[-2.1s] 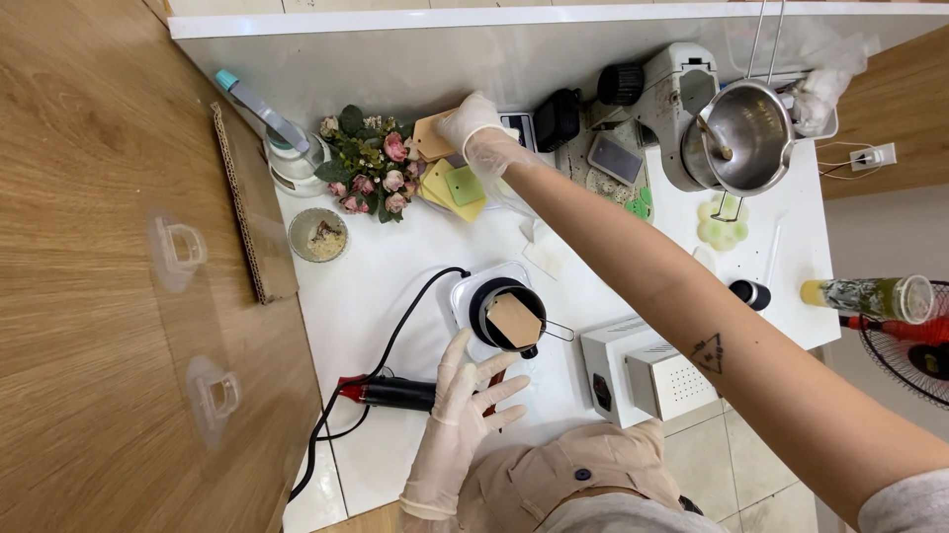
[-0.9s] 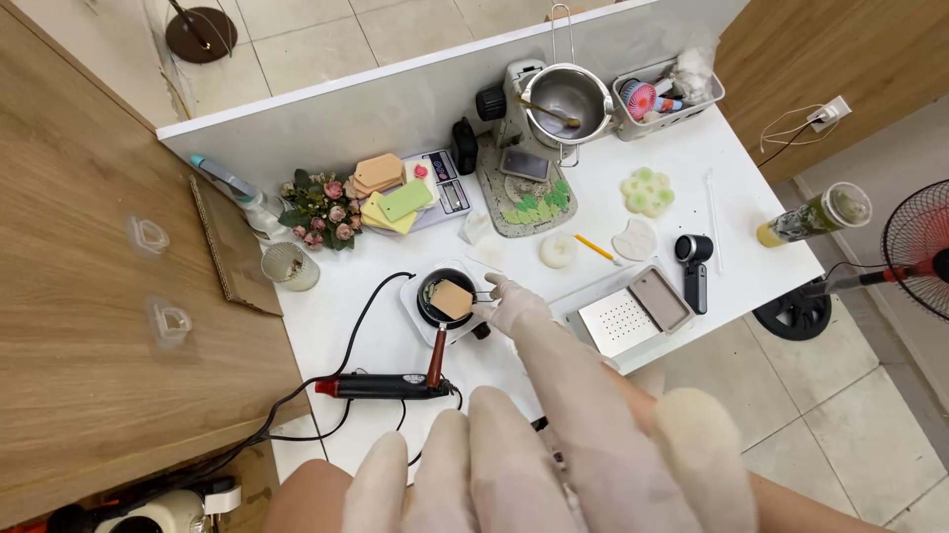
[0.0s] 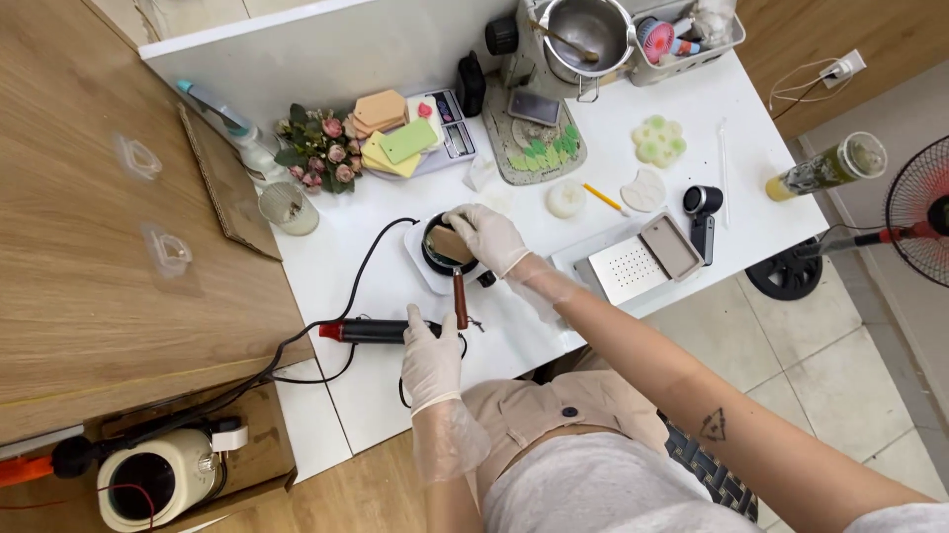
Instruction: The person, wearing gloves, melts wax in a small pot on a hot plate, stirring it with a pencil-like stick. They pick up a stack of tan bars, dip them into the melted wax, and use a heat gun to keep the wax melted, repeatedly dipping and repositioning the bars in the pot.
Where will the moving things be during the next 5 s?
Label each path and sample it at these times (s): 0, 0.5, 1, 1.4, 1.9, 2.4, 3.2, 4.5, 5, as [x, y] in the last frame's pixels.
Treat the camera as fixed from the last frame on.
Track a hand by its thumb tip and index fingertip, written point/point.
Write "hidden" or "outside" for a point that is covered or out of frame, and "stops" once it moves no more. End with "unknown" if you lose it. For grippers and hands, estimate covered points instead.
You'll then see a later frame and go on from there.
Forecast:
small metal spoon: [449, 222] [442, 214] [433, 235] [438, 226] [445, 238] [445, 234] [448, 237] [461, 236] [463, 246]
left hand: [451, 313]/[411, 309] [474, 294]/[485, 293] [473, 284]/[497, 295] [469, 283]/[484, 302] [464, 285]/[473, 295] [452, 281]/[468, 290] [451, 281]/[467, 291] [456, 285]/[472, 295] [457, 286]/[472, 296]
right hand: [454, 221]/[454, 217] [459, 217]/[453, 211] [434, 226]/[440, 227] [449, 217]/[450, 215] [466, 243]/[457, 235] [473, 240]/[459, 230] [471, 239]/[459, 230] [455, 214]/[471, 221] [456, 220]/[472, 228]

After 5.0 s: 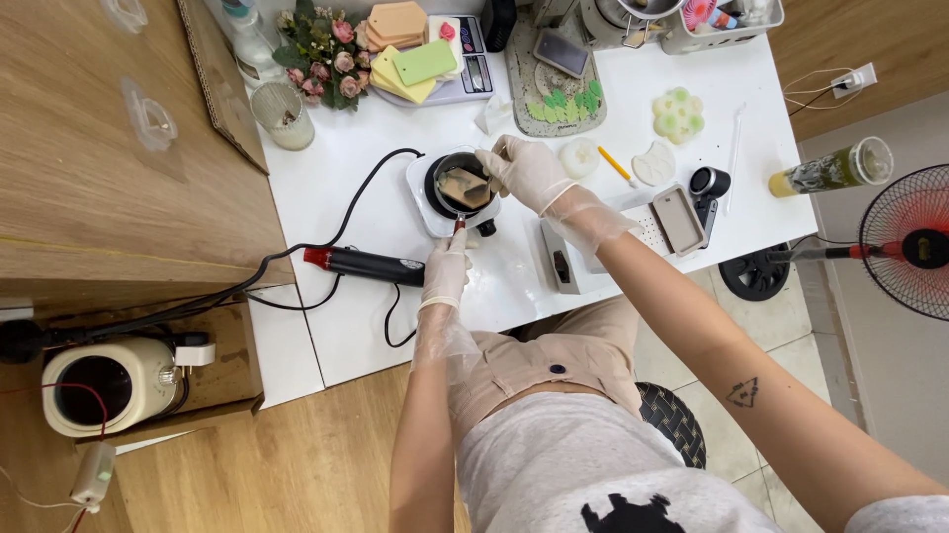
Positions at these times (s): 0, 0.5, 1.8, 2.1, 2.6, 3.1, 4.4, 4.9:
small metal spoon: [477, 188] [476, 191] [458, 189] [462, 183] [463, 186] [456, 178] [450, 166] [453, 174]
right hand: [476, 157]/[489, 170] [473, 160]/[489, 174] [456, 161]/[472, 164] [454, 163]/[472, 165] [459, 164]/[472, 163] [464, 161]/[466, 160] [453, 158]/[463, 153] [456, 153]/[464, 152]

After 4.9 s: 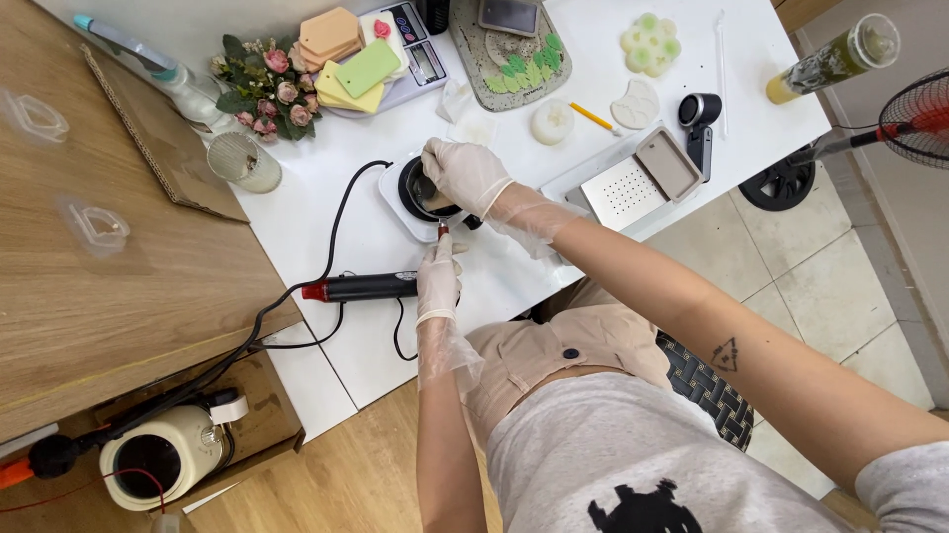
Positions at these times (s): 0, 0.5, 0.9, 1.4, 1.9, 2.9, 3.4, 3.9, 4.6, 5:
right hand: [424, 164]/[433, 159] [428, 147]/[436, 152] [414, 151]/[436, 160] [413, 151]/[440, 159] [420, 145]/[447, 157] [426, 152]/[441, 158] [422, 158]/[433, 158] [415, 170]/[424, 167] [435, 160]/[444, 161] [440, 152]/[449, 155]

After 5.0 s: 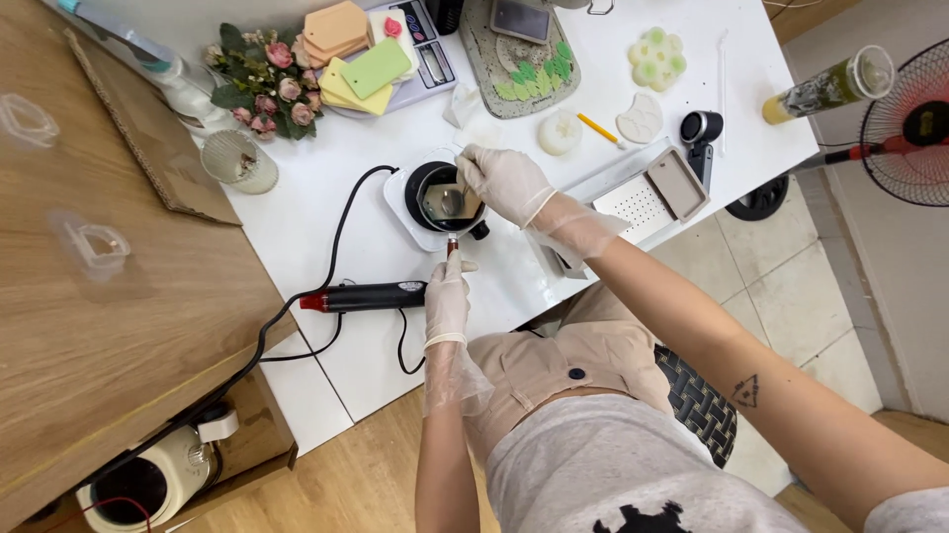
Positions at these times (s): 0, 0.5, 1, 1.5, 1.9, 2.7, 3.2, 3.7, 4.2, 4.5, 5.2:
small dark pot with wooden handle: [448, 204] [453, 206] [453, 203] [445, 205] [437, 212] [407, 196] [401, 201] [435, 205] stops
tan hexagonal wax bar: [451, 203] [456, 202] [454, 204] [447, 203] [439, 209] [412, 191] [405, 198] [440, 201] stops
rectangular metal tin: [676, 184] [676, 184] [676, 184] [676, 184] [676, 184] [649, 182] [671, 201] stops
left hand: [457, 253]/[476, 270] [453, 251]/[470, 271] [453, 250]/[469, 271] [448, 249]/[465, 270] [448, 251]/[468, 268] [453, 241]/[431, 260] [447, 268]/[433, 267] [493, 289]/[443, 305] outside outside [627, 178]/[599, 166]
right hand: [461, 165]/[467, 166] [457, 162]/[467, 166] [459, 168]/[471, 174] [484, 198]/[472, 180] [522, 211]/[531, 162] [709, 180]/[702, 151] [774, 193]/[758, 174] [801, 219]/[792, 193] [824, 199]/[813, 176] [802, 186]/[795, 168] [644, 134]/[650, 121]

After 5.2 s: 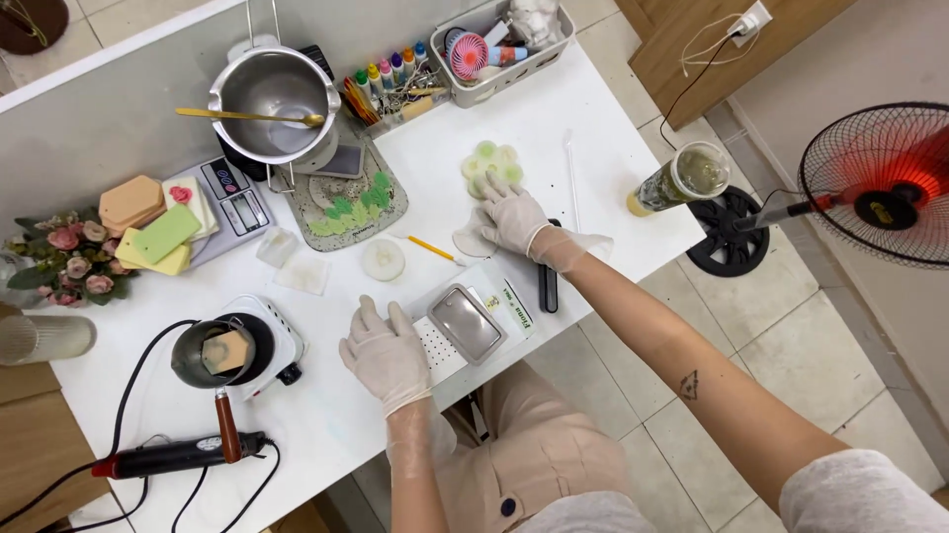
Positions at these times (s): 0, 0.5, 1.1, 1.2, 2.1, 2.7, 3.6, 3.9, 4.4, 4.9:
left hand: [394, 308]/[364, 299] [395, 301]/[377, 297] [397, 303]/[384, 301] stops
right hand: [479, 233]/[490, 217] [471, 228]/[483, 211] [497, 208]/[515, 183] [498, 212]/[517, 191] [499, 218]/[515, 185] [499, 222]/[508, 194] [477, 187]/[487, 165] [471, 186]/[482, 162] [473, 188]/[485, 168] [479, 190]/[496, 167]

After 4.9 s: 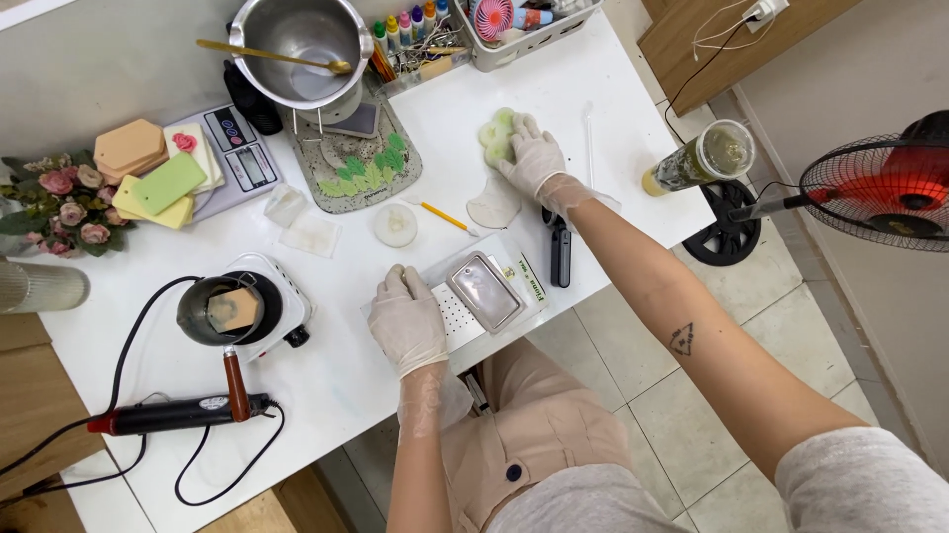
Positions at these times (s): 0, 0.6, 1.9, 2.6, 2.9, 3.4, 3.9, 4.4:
rectangular metal tin: [485, 290] [485, 290] [485, 290] [485, 290] [485, 290] [485, 290] [480, 290] [514, 259]
left hand: [409, 270]/[400, 269] [409, 269]/[402, 267] [414, 262]/[407, 262] [416, 265]/[409, 264] [411, 262]/[404, 262] [404, 268]/[406, 273] [404, 271]/[406, 275] [439, 280]/[427, 268]
right hand: [494, 161]/[512, 137] [491, 155]/[511, 103] [517, 146]/[528, 105] [514, 145]/[521, 112] [514, 145]/[525, 112] [522, 240]/[539, 184] [471, 337]/[512, 264] [507, 297]/[532, 246]

